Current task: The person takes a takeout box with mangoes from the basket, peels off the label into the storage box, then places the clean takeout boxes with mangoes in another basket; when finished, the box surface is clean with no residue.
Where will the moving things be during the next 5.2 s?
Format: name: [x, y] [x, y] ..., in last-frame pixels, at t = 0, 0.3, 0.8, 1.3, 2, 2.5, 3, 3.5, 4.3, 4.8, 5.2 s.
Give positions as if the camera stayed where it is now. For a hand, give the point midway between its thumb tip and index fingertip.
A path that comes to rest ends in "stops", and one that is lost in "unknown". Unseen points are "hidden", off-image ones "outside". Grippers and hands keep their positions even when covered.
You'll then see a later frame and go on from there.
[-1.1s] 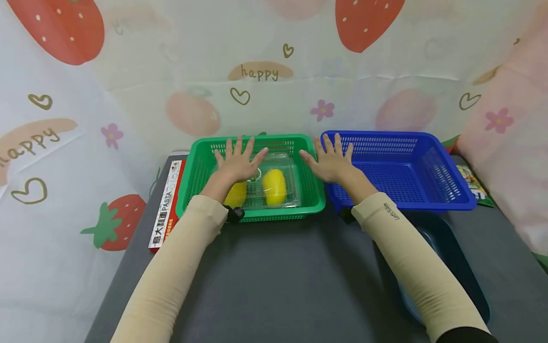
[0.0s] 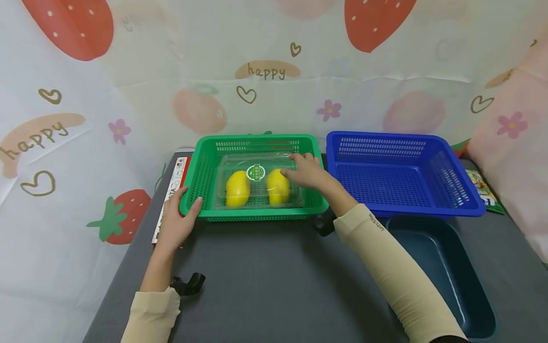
clear plastic takeout box with two mangoes: [259, 181] [259, 181] [258, 180] [257, 179] [256, 165] [270, 179] [299, 242] [306, 289] [308, 271] stops
round green and white sticker label: [256, 172] [256, 172] [256, 172] [255, 171] [255, 156] [267, 165] [300, 226] [306, 279] [306, 260] [303, 258] [300, 256]
right hand: [282, 164] [283, 164] [283, 165] [286, 164] [289, 150] [308, 151] [340, 211] [347, 262] [344, 251] stops

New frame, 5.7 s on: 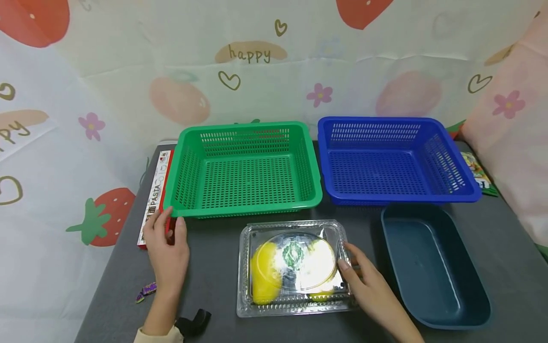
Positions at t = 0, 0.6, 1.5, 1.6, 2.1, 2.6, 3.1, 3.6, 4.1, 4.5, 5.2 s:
left hand: [182, 210] [250, 258] [261, 267] stops
right hand: [332, 244] [333, 243] [332, 234] [323, 234] [295, 241] [289, 242] stops

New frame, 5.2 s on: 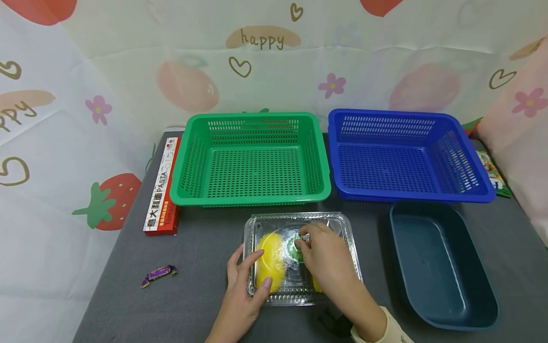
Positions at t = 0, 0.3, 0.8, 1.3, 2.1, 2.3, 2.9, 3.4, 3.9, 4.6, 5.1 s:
round green and white sticker label: [296, 249] [296, 249] [296, 249] [296, 249] [296, 249] [296, 248] [297, 248] [297, 247] [298, 247] [326, 246] [396, 243]
right hand: [293, 234] [294, 235] [295, 233] [293, 233] [295, 233] [295, 234] [295, 232] [297, 232] [299, 233] [330, 232] [392, 227]

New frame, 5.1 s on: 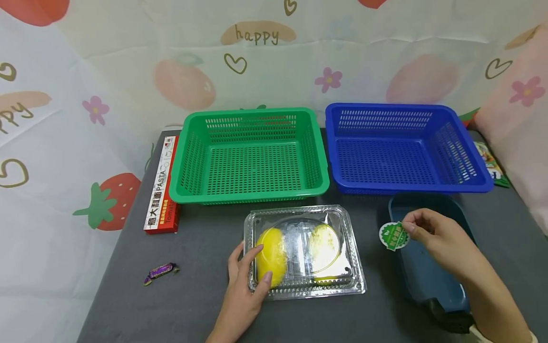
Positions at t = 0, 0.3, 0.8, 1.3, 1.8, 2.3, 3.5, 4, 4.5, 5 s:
clear plastic takeout box with two mangoes: [301, 252] [301, 252] [300, 252] [300, 252] [301, 252] [300, 252] [300, 254] [302, 254] [301, 255] [319, 260]
round green and white sticker label: [394, 235] [408, 237] [417, 251] [413, 255] [409, 256] stops
left hand: [266, 251] [266, 251] [266, 251] [266, 252] [266, 252] [267, 251] [243, 239] [247, 232] [252, 233] [263, 230]
right hand: [390, 219] [403, 221] [406, 236] [401, 240] [398, 238] [403, 231] [451, 161] stops

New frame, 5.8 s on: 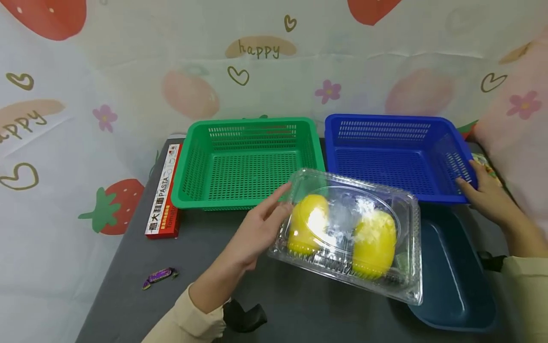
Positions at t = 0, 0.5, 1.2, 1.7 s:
clear plastic takeout box with two mangoes: [350, 233] [380, 169] [399, 155] [398, 160]
left hand: [286, 191] [312, 141] [341, 135] [353, 140]
right hand: [448, 170] [447, 169] [456, 164] [458, 163]

